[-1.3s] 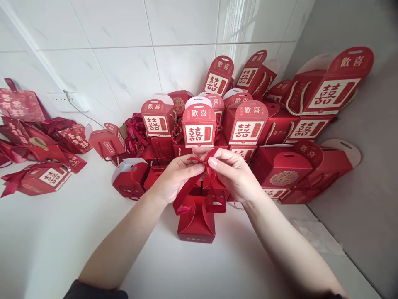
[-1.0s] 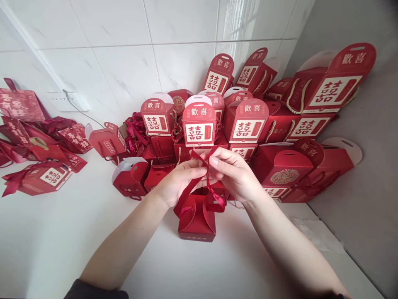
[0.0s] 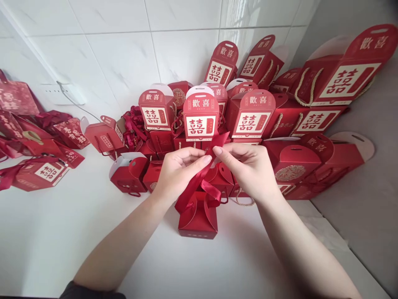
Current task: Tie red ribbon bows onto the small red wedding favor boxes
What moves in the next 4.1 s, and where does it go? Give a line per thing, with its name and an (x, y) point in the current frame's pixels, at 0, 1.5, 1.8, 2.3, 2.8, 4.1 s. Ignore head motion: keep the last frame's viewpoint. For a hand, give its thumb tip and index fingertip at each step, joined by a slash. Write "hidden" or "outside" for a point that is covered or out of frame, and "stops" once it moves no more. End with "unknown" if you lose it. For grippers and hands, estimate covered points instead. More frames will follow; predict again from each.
small red favor box with petal flaps: (198, 218) (216, 219) stops
red satin ribbon: (202, 173) (228, 159) (230, 158) (233, 153) (227, 159) (206, 166)
left hand: (213, 159)/(211, 157) (215, 220)/(224, 206) (214, 222)/(226, 209) (214, 219)/(224, 219) (216, 221)/(221, 221) (219, 221)/(223, 218)
right hand: (214, 152)/(213, 164) (231, 138)/(240, 160) (231, 136)/(239, 158) (242, 130)/(242, 148) (230, 144)/(237, 162) (217, 146)/(215, 150)

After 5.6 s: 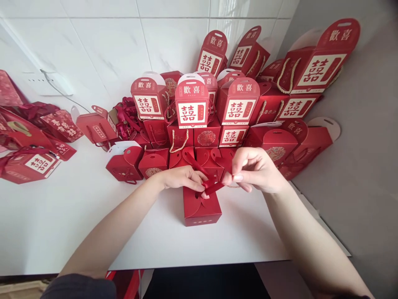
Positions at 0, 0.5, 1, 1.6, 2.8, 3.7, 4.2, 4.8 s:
small red favor box with petal flaps: (201, 206) (201, 213) (203, 204) (199, 200) (202, 196) stops
red satin ribbon: (210, 188) (196, 162) (179, 192) (196, 194) (205, 186) (207, 186) (206, 184) (207, 182)
left hand: (207, 192)/(210, 197) (204, 177)/(196, 190) (208, 193)/(198, 191) (200, 194)/(190, 199) (200, 180)/(202, 181) (202, 183)/(202, 187) stops
right hand: (231, 179)/(236, 177) (155, 195)/(155, 201) (196, 168)/(197, 178) (210, 189)/(216, 189) (211, 179)/(203, 180) (213, 182)/(208, 177) (211, 182)/(208, 174) (213, 181)/(209, 178)

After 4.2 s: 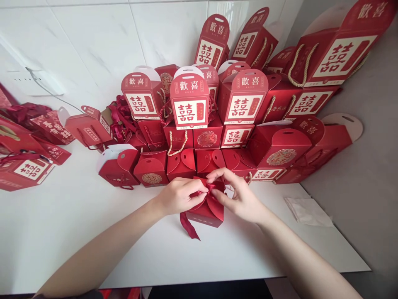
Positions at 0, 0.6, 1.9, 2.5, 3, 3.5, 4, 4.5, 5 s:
small red favor box with petal flaps: (205, 208) (206, 208) (208, 205) (208, 203) (207, 201) (208, 201) (203, 202) stops
left hand: (203, 191)/(203, 196) (204, 192)/(203, 198) (204, 191)/(206, 194) (203, 192)/(193, 193) (198, 203)/(184, 198) (198, 200)/(186, 205) (195, 201)/(179, 198) (179, 206)/(174, 212) (172, 212)/(175, 211)
right hand: (213, 190)/(209, 182) (215, 189)/(211, 187) (221, 185)/(226, 190) (217, 188)/(226, 196) (220, 190)/(232, 198) (221, 187)/(226, 191) (224, 186)/(236, 199) (227, 195)/(230, 202) (224, 196)/(230, 202)

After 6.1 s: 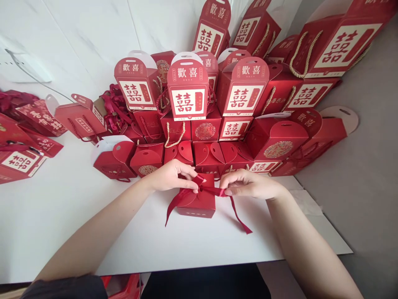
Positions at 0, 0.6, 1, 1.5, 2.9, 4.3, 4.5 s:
small red favor box with petal flaps: (197, 198) (196, 201) (196, 201) (196, 198) (201, 185) stops
red satin ribbon: (203, 189) (194, 186) (198, 183) (197, 184) (204, 180) stops
left hand: (199, 190)/(200, 189) (198, 196)/(199, 189) (200, 189)/(201, 191) (199, 190)/(200, 190) (222, 230)/(234, 232) (222, 222)/(230, 236) unknown
right hand: (225, 194)/(223, 197) (203, 188)/(189, 181) (207, 180)/(204, 179) (224, 210)/(225, 213) (239, 222)/(230, 226) (226, 217)/(232, 215) (230, 210)/(232, 210)

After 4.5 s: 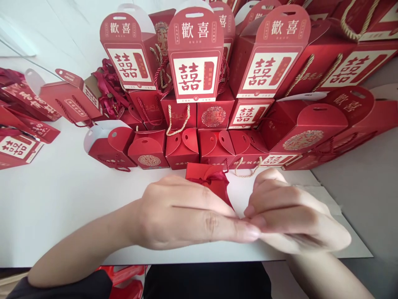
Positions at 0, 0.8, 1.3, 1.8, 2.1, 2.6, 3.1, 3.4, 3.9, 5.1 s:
small red favor box with petal flaps: (208, 179) (204, 190) (204, 189) (203, 191) (204, 197) (202, 198) (202, 203) (202, 202) (203, 198) (209, 197)
red satin ribbon: (214, 176) (203, 183) (204, 183) (203, 185) (209, 185) (210, 181) (196, 183) (199, 182) (203, 181) (205, 177)
right hand: (248, 220)/(253, 221) (219, 177)/(222, 178) (224, 188)/(234, 196) (226, 185)/(234, 191) (223, 186)/(231, 191) (238, 187)/(238, 192) (210, 182)/(197, 177) (212, 179)/(209, 172) (214, 178)/(215, 179) (215, 181)/(214, 181)

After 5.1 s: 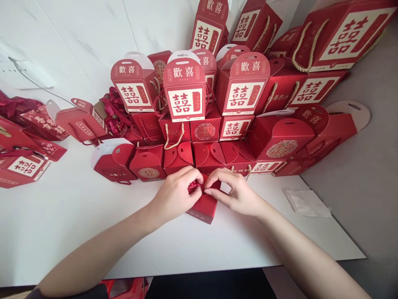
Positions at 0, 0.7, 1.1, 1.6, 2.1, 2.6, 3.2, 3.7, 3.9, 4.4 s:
red satin ribbon: (199, 186) (210, 192) (208, 192) (202, 189) (202, 190) (201, 190) (201, 195) (199, 197) stops
left hand: (195, 185)/(200, 187) (198, 183)/(201, 188) (198, 185)/(201, 187) (194, 190)/(188, 184) (196, 189)/(184, 194) (185, 190)/(171, 191) (192, 191)/(183, 184) (171, 202)/(182, 215) (171, 188)/(182, 200) (183, 194)/(183, 191)
right hand: (208, 189)/(207, 189) (214, 181)/(208, 182) (209, 187)/(206, 187) (209, 187)/(208, 187) (210, 187)/(211, 191) (223, 188)/(226, 190) (211, 189)/(214, 189) (212, 190)/(217, 196) (212, 191)/(221, 199) (210, 194)/(221, 197)

